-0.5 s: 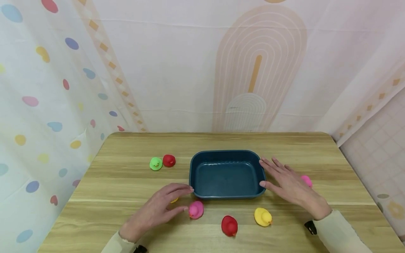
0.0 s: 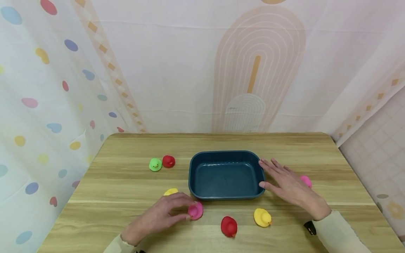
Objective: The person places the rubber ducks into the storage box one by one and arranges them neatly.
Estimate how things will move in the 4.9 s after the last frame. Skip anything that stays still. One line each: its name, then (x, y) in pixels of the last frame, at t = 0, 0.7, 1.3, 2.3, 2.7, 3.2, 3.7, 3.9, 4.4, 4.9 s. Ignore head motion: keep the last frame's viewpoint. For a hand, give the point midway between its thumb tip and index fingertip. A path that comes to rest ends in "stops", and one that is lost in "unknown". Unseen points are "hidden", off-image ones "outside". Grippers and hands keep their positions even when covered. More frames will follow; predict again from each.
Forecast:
pink rubber duck: (196, 211) (196, 211) (193, 212) (198, 192) (202, 182) (205, 173) stops
left hand: (186, 210) (188, 212) (184, 213) (187, 193) (193, 183) (195, 174) (196, 172) stops

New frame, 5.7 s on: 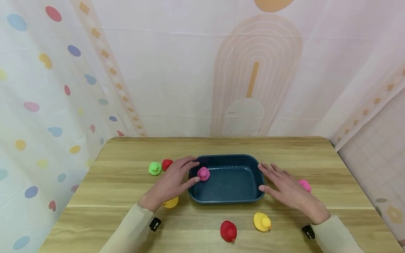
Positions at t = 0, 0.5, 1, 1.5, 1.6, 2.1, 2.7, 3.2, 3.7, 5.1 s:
yellow rubber duck: (262, 222) (262, 222) (262, 222) (262, 222) (262, 222) (262, 222) (262, 221) (262, 221) (262, 219) (240, 191)
left hand: (190, 172) (185, 178) stops

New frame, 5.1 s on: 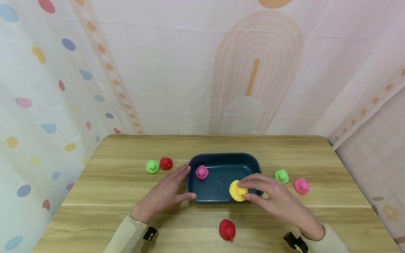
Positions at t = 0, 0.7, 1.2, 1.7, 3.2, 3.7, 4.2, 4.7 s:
yellow rubber duck: (239, 190) (225, 179) (219, 171) (216, 170) stops
right hand: (231, 192) (216, 179) (210, 169) (207, 167) (209, 180) (215, 200) (218, 216) (217, 232)

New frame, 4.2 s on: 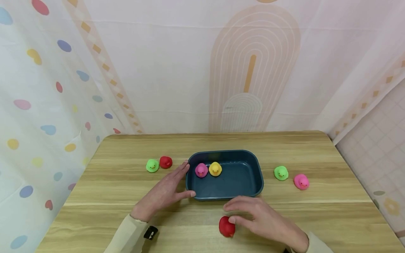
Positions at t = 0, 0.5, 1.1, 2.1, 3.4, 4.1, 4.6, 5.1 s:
red rubber duck: (227, 226) (227, 226) (227, 228) (225, 220) (230, 189) (230, 175) (229, 168) (229, 166)
right hand: (217, 214) (216, 229) (217, 231) (216, 224) (222, 188) (223, 175) (222, 167) (221, 164)

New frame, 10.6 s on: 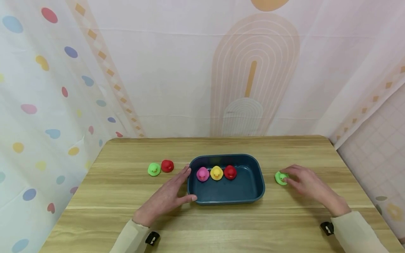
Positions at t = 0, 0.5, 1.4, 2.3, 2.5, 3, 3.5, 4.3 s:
green rubber duck: (282, 178) (281, 176) (275, 170) (261, 171) (257, 171) (251, 169) (245, 168) (243, 171)
right hand: (271, 175) (271, 173) (266, 169) (253, 170) (249, 170) (242, 168) (237, 167) (233, 170)

